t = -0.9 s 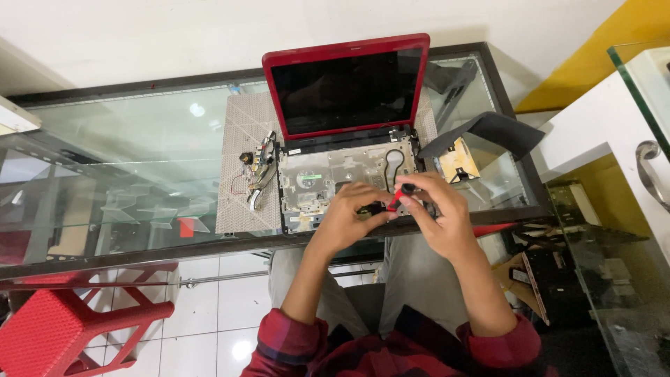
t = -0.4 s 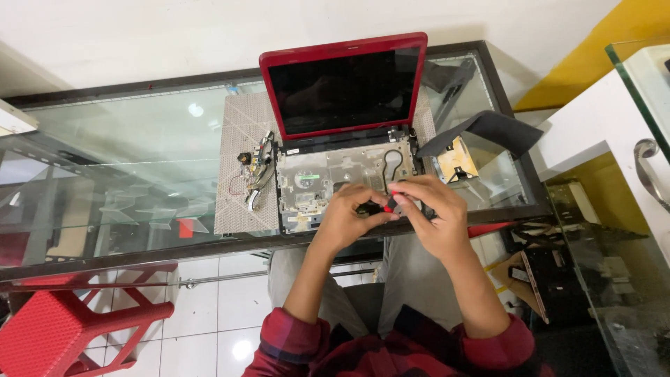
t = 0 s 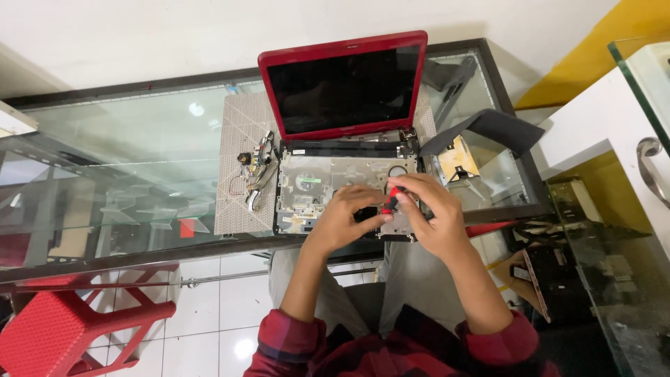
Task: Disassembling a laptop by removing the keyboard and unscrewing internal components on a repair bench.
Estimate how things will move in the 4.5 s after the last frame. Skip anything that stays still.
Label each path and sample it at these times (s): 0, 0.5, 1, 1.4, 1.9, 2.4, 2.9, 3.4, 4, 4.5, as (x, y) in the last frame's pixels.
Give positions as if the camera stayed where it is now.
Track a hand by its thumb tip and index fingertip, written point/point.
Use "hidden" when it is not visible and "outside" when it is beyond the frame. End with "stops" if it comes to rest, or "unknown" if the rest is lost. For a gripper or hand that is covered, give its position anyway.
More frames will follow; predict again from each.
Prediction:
red and black screwdriver: (392, 200) (409, 198) (411, 208) (408, 206) (401, 213) (391, 214) (389, 214) (400, 209) stops
left hand: (392, 219)/(392, 203) (376, 193)/(382, 186) (373, 232)/(375, 208) (372, 231)/(374, 207) (373, 231)/(376, 208) (374, 229)/(376, 209) (375, 230)/(375, 208) stops
right hand: (401, 192)/(391, 180) (427, 191)/(422, 179) (428, 203)/(424, 193) (423, 202)/(420, 192) (395, 211)/(393, 203) (392, 211)/(383, 201) (394, 211)/(380, 201) (401, 204)/(395, 189) (396, 208)/(385, 201) (399, 211)/(399, 195)

